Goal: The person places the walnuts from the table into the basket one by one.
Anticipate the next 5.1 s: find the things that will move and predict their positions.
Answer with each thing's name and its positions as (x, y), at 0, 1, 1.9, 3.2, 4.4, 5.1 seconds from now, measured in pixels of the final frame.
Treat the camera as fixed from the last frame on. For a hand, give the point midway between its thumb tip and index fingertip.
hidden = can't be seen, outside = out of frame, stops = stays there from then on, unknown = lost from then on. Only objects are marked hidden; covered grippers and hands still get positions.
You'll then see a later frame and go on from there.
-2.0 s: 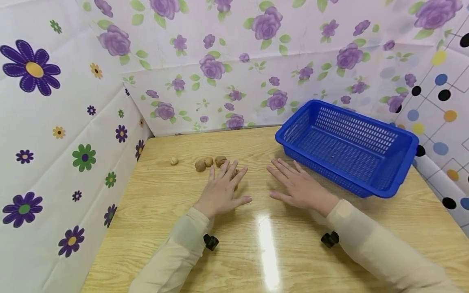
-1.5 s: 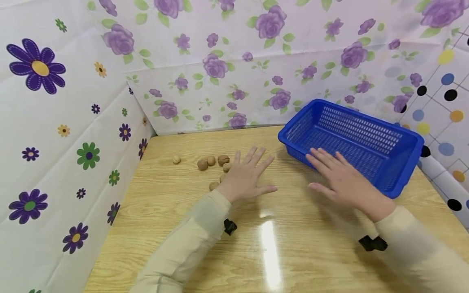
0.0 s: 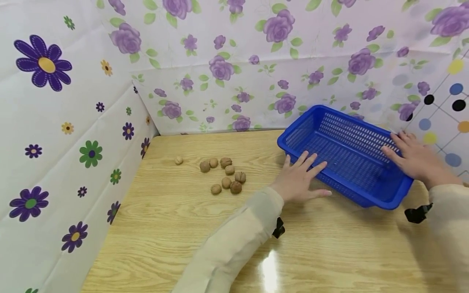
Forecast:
blue plastic basket: (346, 156) (321, 165) (304, 169) stops
left hand: (324, 177) (286, 166) (262, 156) (259, 166) (208, 177) (210, 184)
right hand: (381, 141) (349, 160) (291, 192) (323, 176) (332, 188) (332, 188)

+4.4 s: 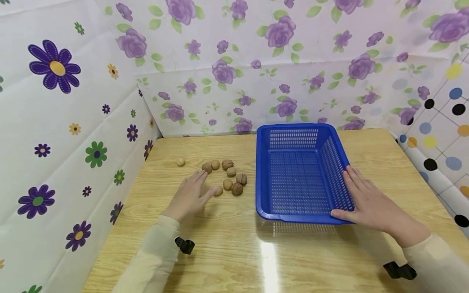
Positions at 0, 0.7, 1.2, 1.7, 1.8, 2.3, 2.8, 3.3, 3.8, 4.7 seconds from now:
small light brown walnut: (218, 191) (218, 191) (218, 191) (219, 189) (219, 189) (220, 189) (253, 173) (293, 153) (307, 160) (313, 173)
left hand: (210, 179) (212, 185) (217, 187) (224, 186) (224, 186) (220, 188) (252, 174) (292, 157) (306, 165) (310, 176)

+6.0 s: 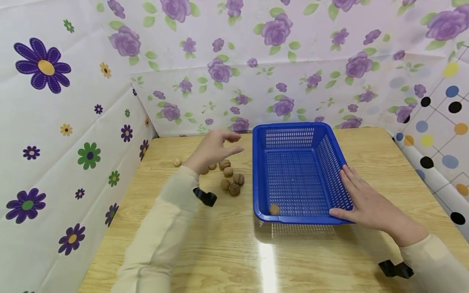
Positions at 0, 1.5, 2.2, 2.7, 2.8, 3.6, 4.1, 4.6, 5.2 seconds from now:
light brown walnut: (225, 185) (225, 184) (224, 183) (230, 173) (235, 172) (280, 145) (305, 147) (313, 157) (314, 176)
left hand: (241, 143) (226, 184) (225, 183) (231, 174) (234, 172) (280, 148) (303, 149) (311, 158) (316, 166)

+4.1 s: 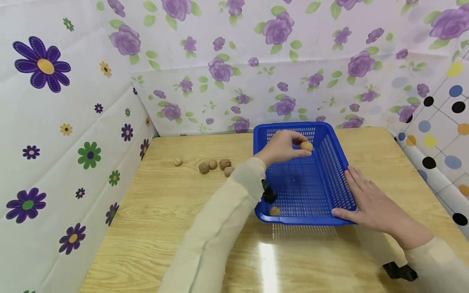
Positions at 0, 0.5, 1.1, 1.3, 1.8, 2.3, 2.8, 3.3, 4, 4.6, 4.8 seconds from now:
light brown walnut: (306, 146) (314, 157) (316, 176) (320, 179) stops
dark brown walnut: (235, 189) (235, 189) (235, 189) (235, 189) (235, 189) (235, 189) (235, 189) (235, 189) (236, 189) (237, 185) (239, 177)
left hand: (305, 149) (312, 158) (317, 166) (318, 164) (324, 149) (279, 135) (231, 163) (230, 182) (236, 189) (236, 184) (238, 177)

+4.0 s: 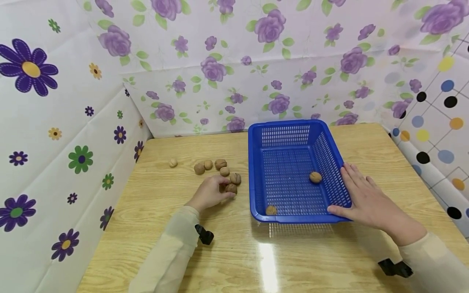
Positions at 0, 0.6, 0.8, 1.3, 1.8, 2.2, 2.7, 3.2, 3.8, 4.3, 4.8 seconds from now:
dark brown walnut: (231, 190) (232, 185) (234, 178) (252, 157) (284, 147) (295, 147) (297, 153) (301, 155) (307, 210) stops
left hand: (231, 189) (232, 184) (233, 177) (252, 158) (283, 150) (294, 150) (297, 155) (299, 156) (302, 154) (294, 134) (253, 136)

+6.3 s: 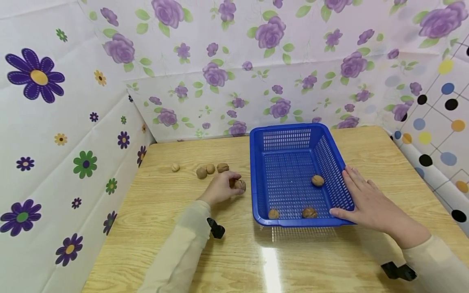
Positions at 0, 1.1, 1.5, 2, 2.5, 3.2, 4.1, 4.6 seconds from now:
ridged brown walnut: (240, 186) (237, 178) (235, 172) (238, 168) (259, 162) (285, 152) (297, 159) (314, 191)
left hand: (240, 182) (238, 176) (236, 171) (240, 167) (261, 161) (286, 153) (297, 159) (293, 151)

